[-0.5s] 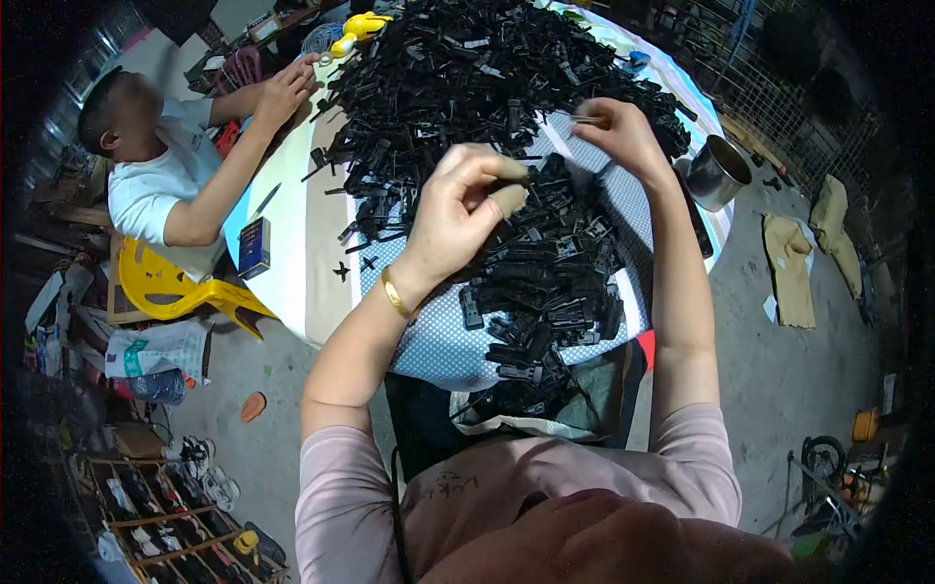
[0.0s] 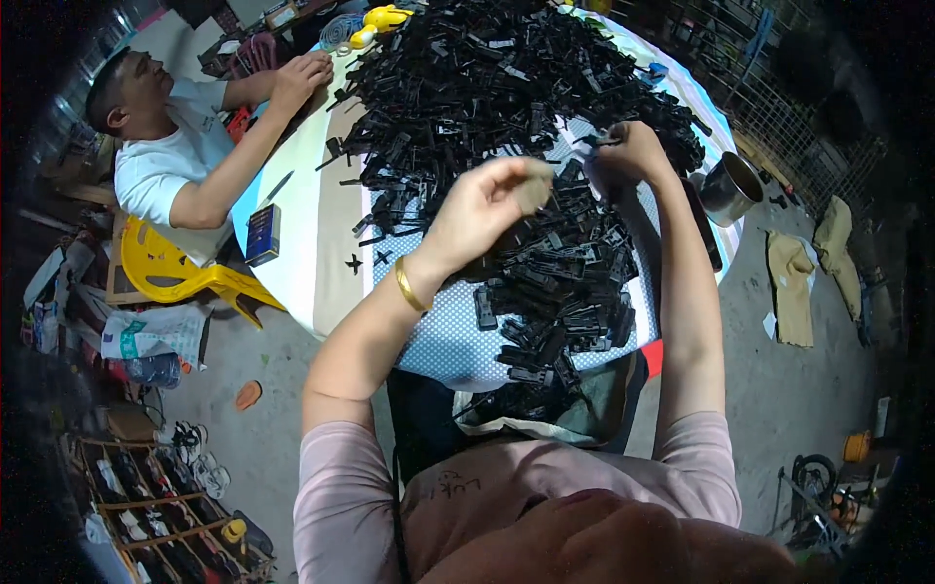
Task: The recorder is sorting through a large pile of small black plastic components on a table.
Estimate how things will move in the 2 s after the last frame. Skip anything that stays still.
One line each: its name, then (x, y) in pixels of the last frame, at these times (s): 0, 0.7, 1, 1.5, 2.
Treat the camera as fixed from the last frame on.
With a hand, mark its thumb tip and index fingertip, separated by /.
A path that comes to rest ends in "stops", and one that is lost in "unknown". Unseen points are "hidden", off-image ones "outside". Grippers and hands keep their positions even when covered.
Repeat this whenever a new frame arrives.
black plastic buckle piece: hidden (507, 158) (506, 163) (510, 169) (546, 174)
small black plastic pin piece: (599, 142) (555, 152) (523, 166) hidden hidden
left hand: (538, 196)/(549, 179) (511, 176)/(515, 137) (527, 183)/(518, 144) (524, 177)/(515, 155) (528, 221)/(532, 146)
right hand: (605, 151)/(612, 144) (549, 165)/(538, 144) (528, 168)/(518, 168) (527, 169)/(519, 178) (554, 169)/(553, 157)

